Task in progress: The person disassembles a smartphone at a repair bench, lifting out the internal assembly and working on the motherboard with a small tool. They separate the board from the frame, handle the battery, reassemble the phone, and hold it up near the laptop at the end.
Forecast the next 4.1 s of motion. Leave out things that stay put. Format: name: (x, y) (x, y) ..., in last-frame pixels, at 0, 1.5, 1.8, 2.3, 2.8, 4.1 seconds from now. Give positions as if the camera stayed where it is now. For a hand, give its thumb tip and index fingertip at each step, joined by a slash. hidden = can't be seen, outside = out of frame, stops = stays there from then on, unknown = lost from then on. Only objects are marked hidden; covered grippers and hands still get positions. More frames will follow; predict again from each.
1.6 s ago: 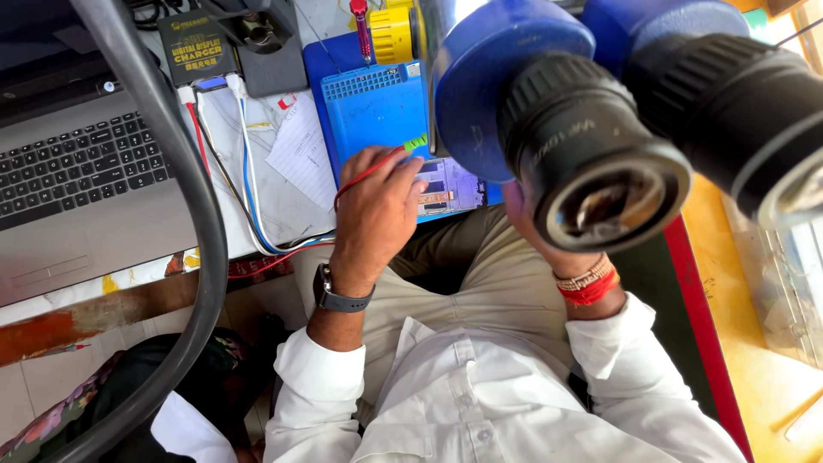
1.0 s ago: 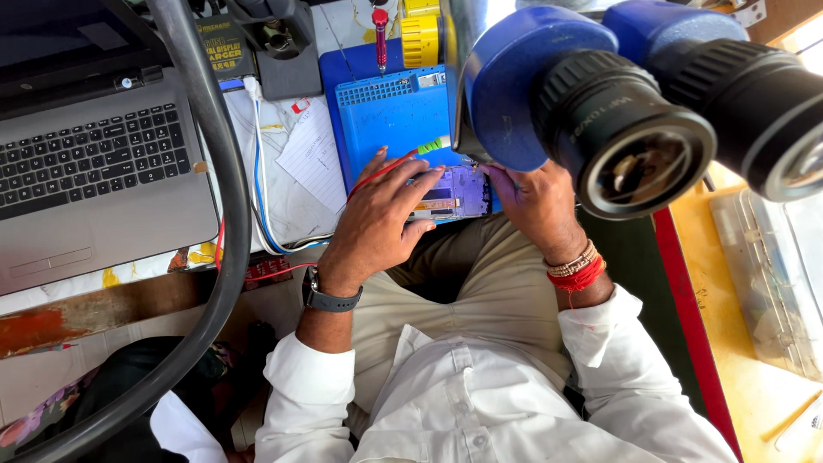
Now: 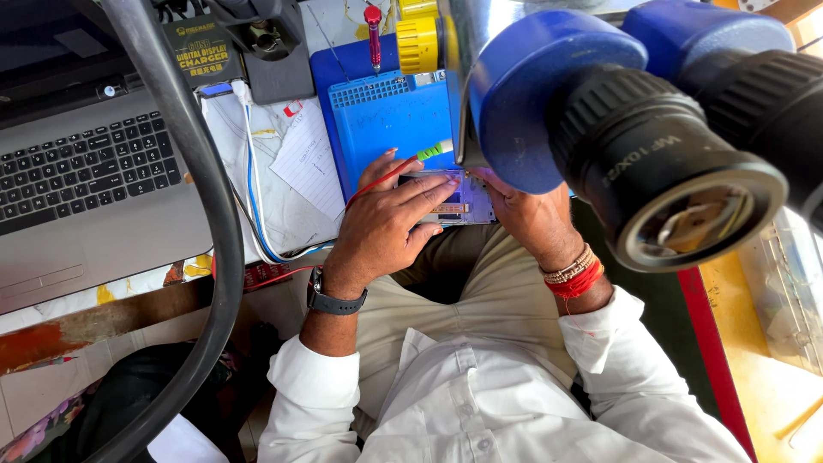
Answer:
smartphone frame assembly: (457, 198) (455, 199) (448, 198) (455, 206) (455, 204) (468, 211)
left hand: (437, 229)/(457, 184) (464, 244)/(453, 191) (453, 226)/(441, 168) (442, 240)/(444, 174) (442, 239)/(441, 176) (464, 238)/(459, 177)
right hand: (487, 181)/(473, 168) (490, 191)/(472, 179) (483, 194)/(466, 182) (483, 191)/(487, 174) (484, 173)/(489, 154) (499, 186)/(503, 179)

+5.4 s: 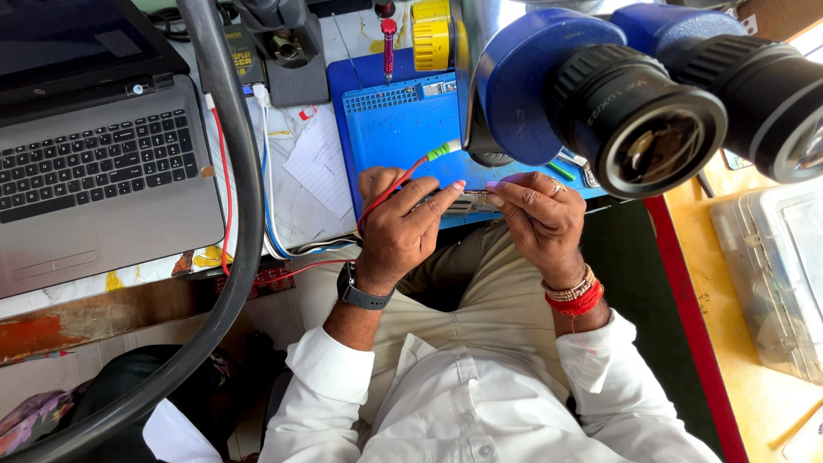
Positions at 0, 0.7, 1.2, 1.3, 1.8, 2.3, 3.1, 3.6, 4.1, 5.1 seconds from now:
left hand: (439, 201)/(460, 186) (442, 200)/(458, 190) (443, 204)/(464, 193) (446, 206)/(468, 194) (449, 202)/(472, 194) (447, 202)/(469, 193) (444, 195)/(479, 186) (444, 190)/(474, 177) (443, 180)/(467, 163) (438, 177)/(462, 158)
right hand: (489, 193)/(492, 181) (492, 193)/(492, 183) (491, 195)/(491, 187) (490, 196)/(492, 188) (497, 196)/(499, 188) (501, 203)/(492, 193) (499, 196)/(492, 190) (496, 188)/(501, 178) (486, 178)/(488, 173) (484, 189)/(469, 173)

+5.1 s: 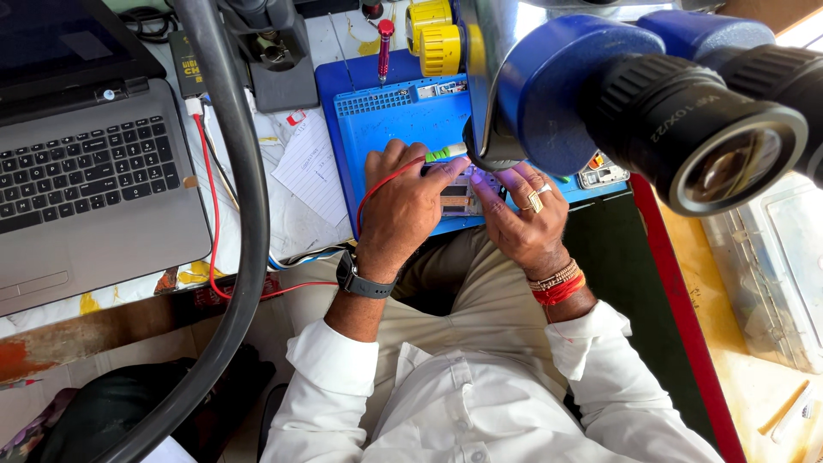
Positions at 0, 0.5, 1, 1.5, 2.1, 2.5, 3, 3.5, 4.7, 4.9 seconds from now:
smartphone frame assembly: (458, 193) (461, 193) (459, 193) (460, 193) (456, 196) (453, 189) (462, 199) (499, 243) (470, 312) (468, 308)
left hand: (439, 178)/(465, 160) (441, 178)/(467, 158) (442, 179)/(468, 158) (439, 179)/(465, 159) (446, 185)/(465, 162) (431, 175)/(450, 152) (431, 182)/(466, 166) (465, 235)/(500, 213) (437, 279)/(494, 271) (436, 276)/(495, 268)
right hand: (487, 190)/(474, 175) (493, 192)/(477, 173) (484, 189)/(475, 169) (494, 191)/(489, 177) (487, 184)/(479, 171) (465, 178)/(464, 168) (518, 203)/(538, 178) (539, 256)/(535, 243) (512, 269)/(504, 263) (507, 263)/(499, 258)

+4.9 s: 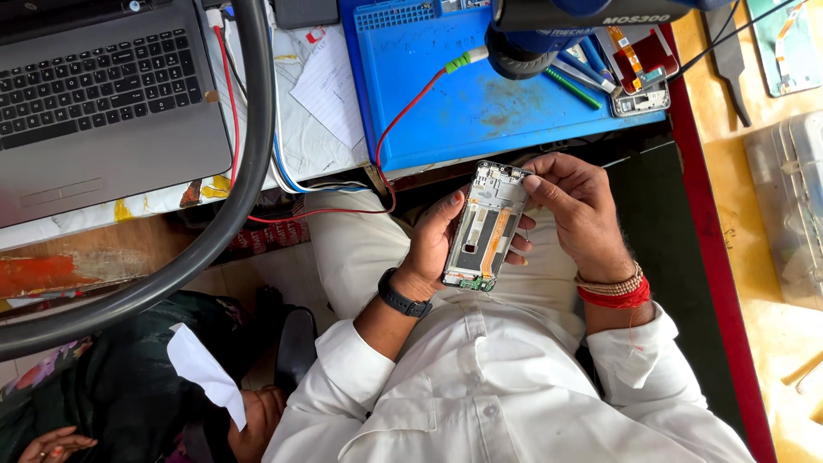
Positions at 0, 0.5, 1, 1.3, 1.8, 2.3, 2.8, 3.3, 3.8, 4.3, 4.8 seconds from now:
smartphone frame assembly: (486, 226) (513, 180) (511, 133) (505, 154) (497, 101) (474, 84) (480, 82) (470, 69) (471, 68) (474, 66) (478, 68)
blue stereo microscope: (553, 23) (553, 23) outside outside outside outside stops
left hand: (454, 189)/(517, 187) (461, 157)/(487, 134) (557, 24)/outside (542, 24)/outside (398, 9)/outside (434, 97)/(421, 84) (441, 107)/(440, 94) (443, 98)/(439, 90) (440, 96)/(440, 87) (443, 95)/(446, 83) (436, 86)/(443, 71)
right hand: (531, 180)/(523, 176) (564, 126)/(554, 125) (565, 99)/(553, 101) (570, 76)/(570, 59) (488, 32)/(479, 32) (457, 27)/(458, 10) (501, 123)/(502, 113) (466, 111)/(468, 92) (465, 110)/(470, 97) (467, 108)/(475, 96) (468, 107)/(476, 94)

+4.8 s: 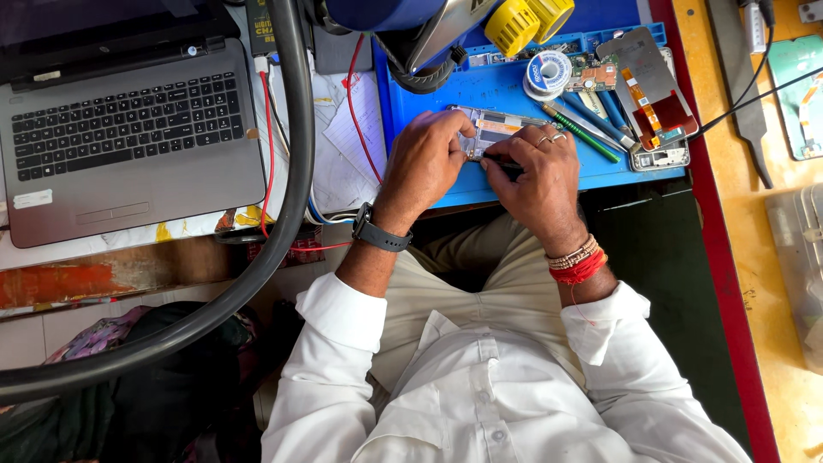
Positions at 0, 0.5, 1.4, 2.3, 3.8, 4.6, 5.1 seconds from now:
smartphone frame assembly: (496, 131) (498, 136) (503, 141) (503, 141) (500, 142) (489, 152) (486, 133)
phone motherboard: (592, 75) (592, 75) (592, 75) (591, 77) (657, 68) (455, 124) (449, 120)
left hand: (456, 144)/(463, 132) (462, 155)/(461, 145) (473, 161)/(465, 148) (466, 157)/(464, 144) (461, 159)/(458, 137) (439, 160)/(405, 110) (429, 122)/(423, 111)
right hand: (485, 165)/(493, 155) (485, 166)/(496, 153) (526, 165)/(530, 154) (598, 93)/(607, 33) (656, 100)/(671, 45) (461, 108)/(452, 86) (488, 111)/(483, 85)

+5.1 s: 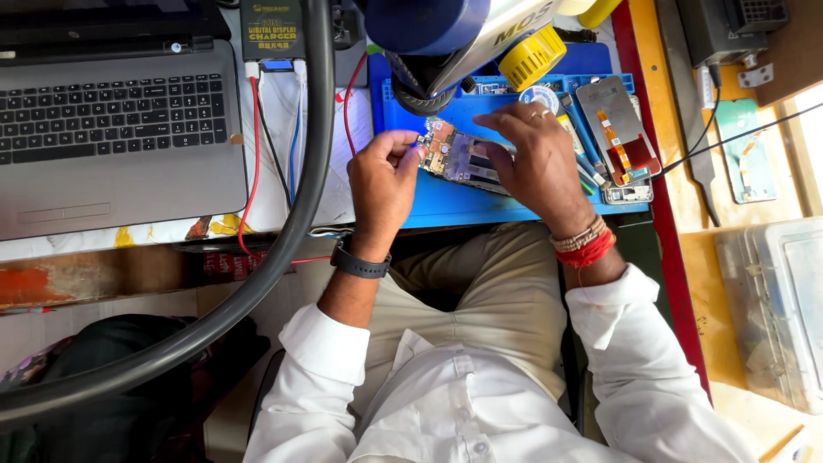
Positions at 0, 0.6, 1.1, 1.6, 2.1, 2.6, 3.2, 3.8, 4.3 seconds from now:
smartphone frame assembly: (478, 163) (481, 157) (477, 158) (485, 162) (484, 162) (482, 163) (492, 154) (494, 158) (475, 174)
phone motherboard: (440, 147) (452, 144) (451, 144) (467, 148) (468, 147) (468, 147) (467, 146) (461, 147) (447, 149)
left hand: (422, 147)/(416, 136) (436, 149)/(429, 135) (435, 148)/(429, 132) (450, 151)/(444, 139) (453, 150)/(446, 139) (453, 149)/(446, 140) (455, 149)/(444, 141) (453, 177)/(429, 154) (435, 182)/(434, 164)
right hand: (483, 143)/(481, 118) (497, 149)/(494, 143) (486, 149)/(483, 142) (488, 152)/(492, 138) (488, 151)/(492, 140) (484, 150)/(487, 144) (480, 179)/(495, 122) (503, 189)/(526, 106) (471, 208)/(532, 138)

